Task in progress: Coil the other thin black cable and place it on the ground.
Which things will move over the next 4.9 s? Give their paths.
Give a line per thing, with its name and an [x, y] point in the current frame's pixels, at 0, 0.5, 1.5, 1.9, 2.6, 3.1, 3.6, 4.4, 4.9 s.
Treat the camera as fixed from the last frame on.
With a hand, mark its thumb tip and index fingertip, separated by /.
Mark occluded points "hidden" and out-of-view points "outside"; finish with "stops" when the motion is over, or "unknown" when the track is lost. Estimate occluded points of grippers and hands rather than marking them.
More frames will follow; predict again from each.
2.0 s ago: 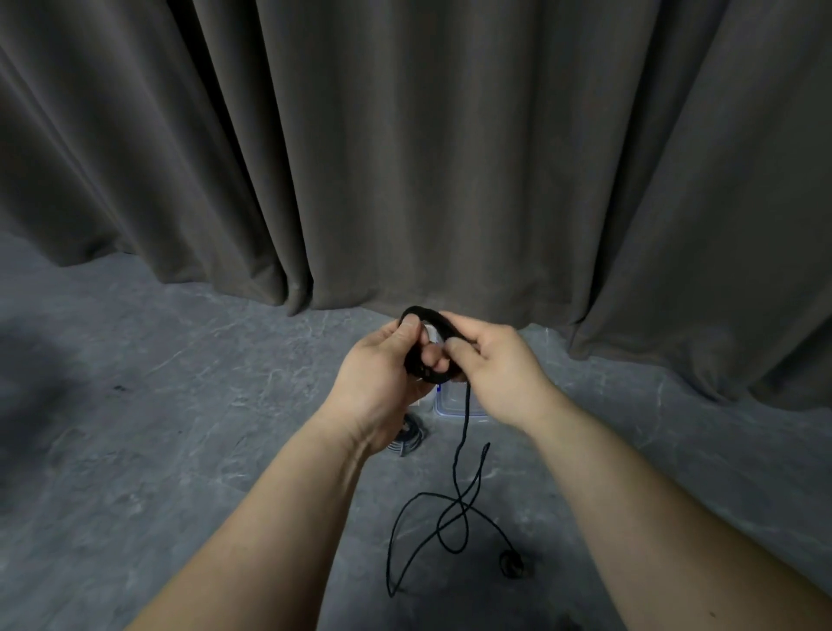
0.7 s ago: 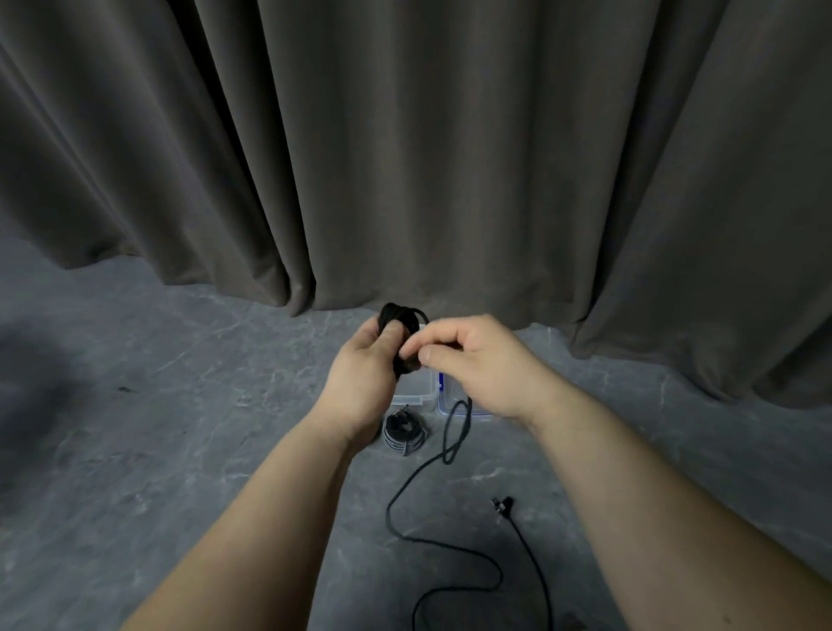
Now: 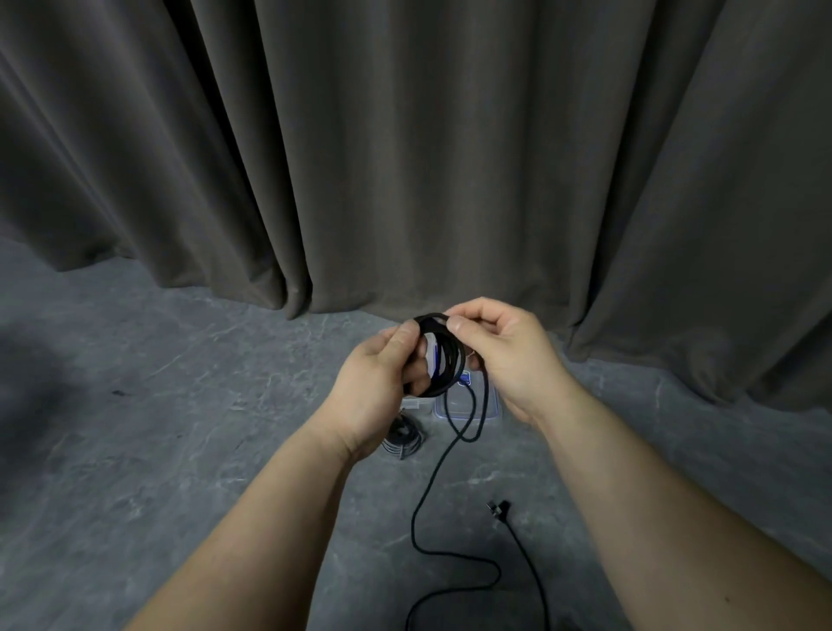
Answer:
thin black cable: [437, 355] [428, 349] [427, 337] [432, 338] [431, 341] [342, 312] [397, 339] [440, 362] [445, 352]
left hand: [413, 322]/[420, 353] [413, 315]/[422, 342] [409, 311]/[427, 323] [424, 320]/[433, 331] [421, 318]/[435, 333] [335, 297]/[339, 304] [401, 322]/[413, 337] [434, 326]/[432, 359] [441, 325]/[464, 344]
right hand: [445, 322]/[440, 322] [442, 321]/[416, 305] [447, 315]/[431, 313] [449, 315]/[429, 301] [442, 314]/[423, 326] [445, 357]/[446, 365] [408, 363]/[414, 356] [444, 303]/[426, 347] [454, 293]/[434, 340]

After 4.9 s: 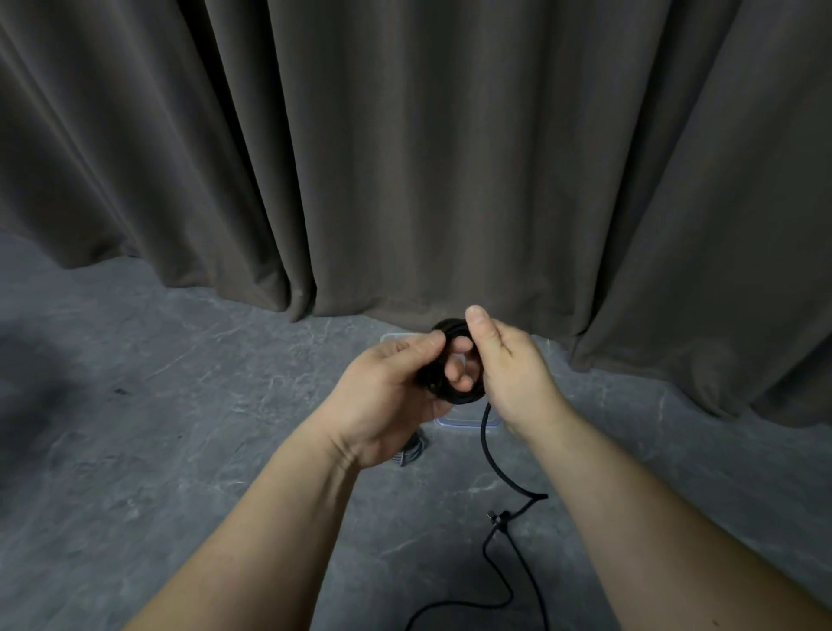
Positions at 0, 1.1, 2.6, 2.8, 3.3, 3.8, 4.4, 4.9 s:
thin black cable: [454, 360] [349, 332] [442, 369] [440, 368] [445, 369] [450, 362] [449, 361] [447, 354]
left hand: [450, 334]/[473, 353] [325, 308]/[329, 319] [435, 339]/[431, 368] [430, 328]/[425, 362] [439, 320]/[455, 356] [444, 334]/[465, 354] [454, 345]/[467, 345] [429, 321]/[448, 333]
right hand: [464, 302]/[442, 348] [477, 375]/[462, 377] [449, 335]/[460, 333] [453, 330]/[430, 318] [456, 309]/[442, 356] [474, 305]/[446, 356] [474, 311]/[454, 346] [470, 318]/[450, 304]

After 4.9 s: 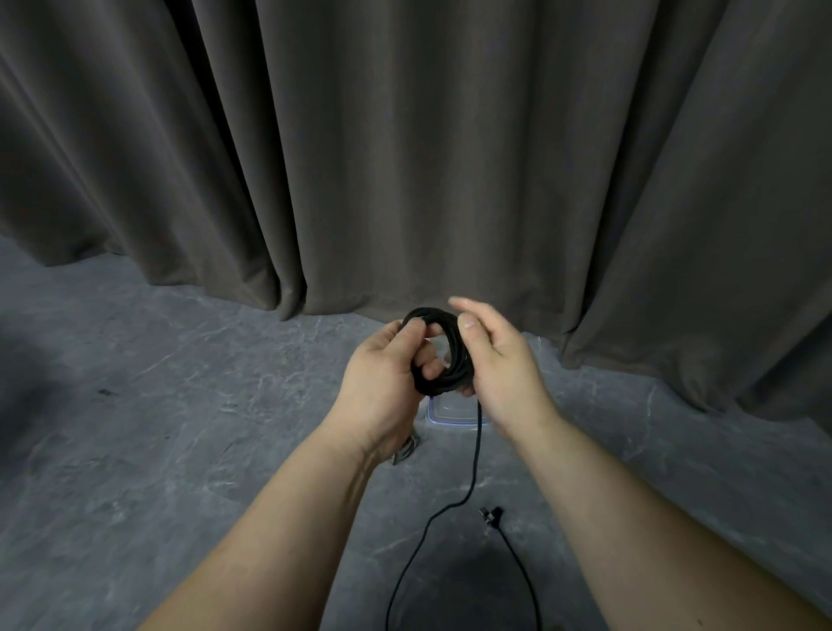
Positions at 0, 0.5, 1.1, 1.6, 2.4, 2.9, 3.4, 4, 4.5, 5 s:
thin black cable: [438, 351] [439, 363] [445, 358] [444, 363] [373, 329] [394, 347] [445, 368] [436, 356] [432, 367] [432, 368]
left hand: [419, 319]/[439, 331] [430, 327]/[450, 343] [448, 329]/[458, 353] [451, 348]/[457, 369] [350, 301]/[354, 314] [381, 322]/[387, 346] [427, 328]/[446, 366] [420, 322]/[427, 348] [424, 327]/[427, 357] [426, 328]/[435, 350]
right hand: [461, 315]/[441, 301] [407, 422]/[433, 286] [428, 398]/[426, 326] [427, 405]/[423, 331] [462, 378]/[457, 346] [425, 369]/[389, 375] [438, 336]/[450, 339] [458, 318]/[436, 308] [392, 428]/[417, 293] [394, 421]/[418, 292]

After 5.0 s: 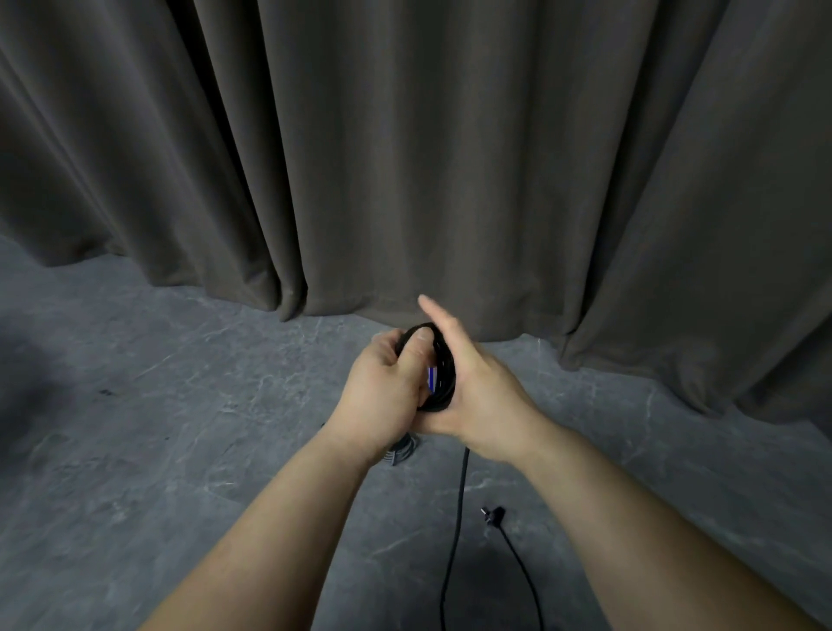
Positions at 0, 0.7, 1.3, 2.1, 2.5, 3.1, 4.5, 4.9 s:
thin black cable: [432, 368] [431, 361] [425, 355] [371, 337] [420, 372] [420, 354] [427, 349] [435, 340]
left hand: [426, 328]/[435, 350] [432, 337]/[441, 348] [421, 331]/[432, 341] [362, 313]/[363, 329] [410, 331]/[431, 347] [401, 319]/[412, 339] [431, 315]/[441, 341] [468, 347]/[452, 313]
right hand: [394, 420]/[419, 293] [394, 407]/[413, 325] [387, 399]/[407, 311] [414, 404]/[394, 404] [420, 352]/[416, 348] [454, 334]/[447, 327] [453, 307]/[441, 344] [468, 301]/[448, 330]

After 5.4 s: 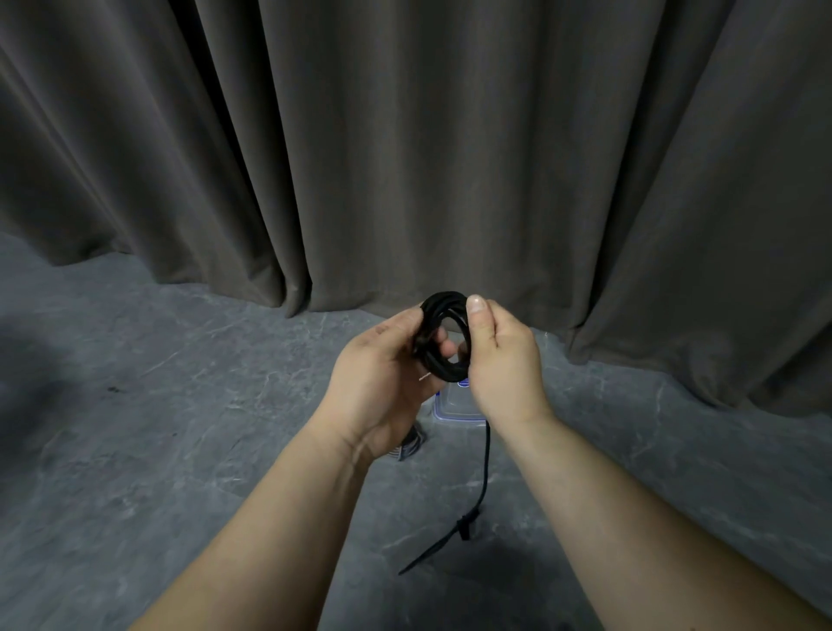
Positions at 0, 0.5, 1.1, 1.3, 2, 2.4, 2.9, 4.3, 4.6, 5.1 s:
thin black cable: [443, 337] [443, 338] [432, 340] [435, 337] [434, 347] [434, 346] [357, 314] [428, 350] [433, 351] [440, 348]
left hand: [428, 309]/[449, 313] [441, 319]/[447, 336] [429, 324]/[432, 334] [417, 308]/[440, 326] [429, 311]/[438, 341] [424, 313]/[431, 338] [333, 287]/[351, 307] [402, 305]/[412, 342] [408, 302]/[421, 352] [409, 299]/[437, 348]
right hand: [473, 295]/[451, 326] [477, 297]/[459, 328] [470, 304]/[443, 296] [470, 299]/[438, 299] [457, 303]/[434, 316] [455, 302]/[437, 334] [448, 372]/[428, 373] [390, 415]/[430, 281] [397, 418]/[428, 281] [412, 398]/[418, 309]

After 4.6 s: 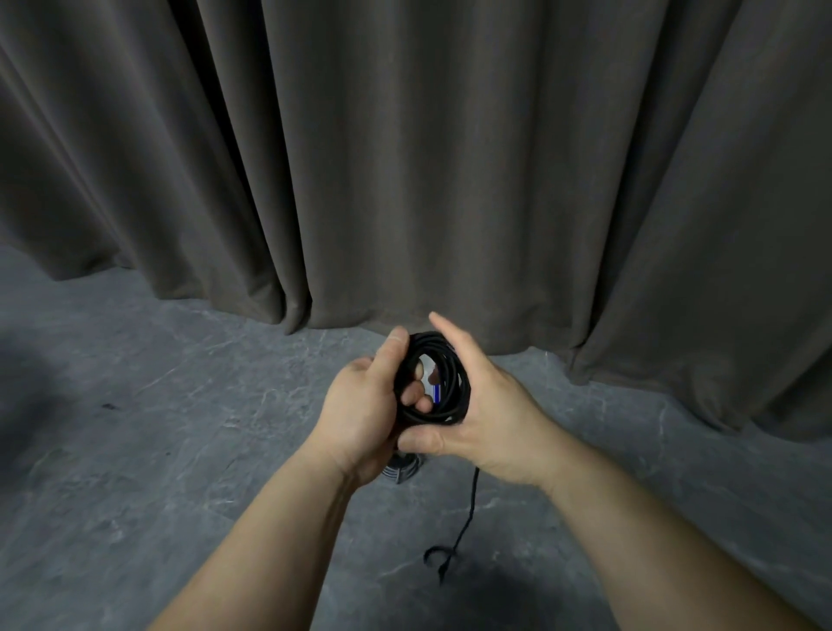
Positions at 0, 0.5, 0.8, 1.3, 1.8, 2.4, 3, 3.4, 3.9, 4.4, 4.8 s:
thin black cable: [432, 377] [439, 374] [439, 373] [436, 366] [432, 376] [388, 353] [405, 376] [436, 390] stops
left hand: [407, 327]/[420, 378] [408, 323]/[436, 373] [418, 324]/[437, 368] [448, 343]/[434, 384] [414, 331]/[449, 361] [358, 313]/[369, 335] [392, 338]/[412, 368] [418, 338]/[423, 372] [423, 326]/[436, 373] [454, 358]/[459, 367] [428, 328]/[441, 373]
right hand: [395, 447]/[427, 305] [411, 425]/[417, 333] [408, 421]/[415, 327] [412, 404]/[419, 331] [409, 415]/[417, 337] [463, 365]/[460, 368] [419, 382]/[394, 380] [438, 350]/[452, 349] [454, 331]/[439, 371] [462, 329]/[458, 371] [453, 328]/[450, 377]

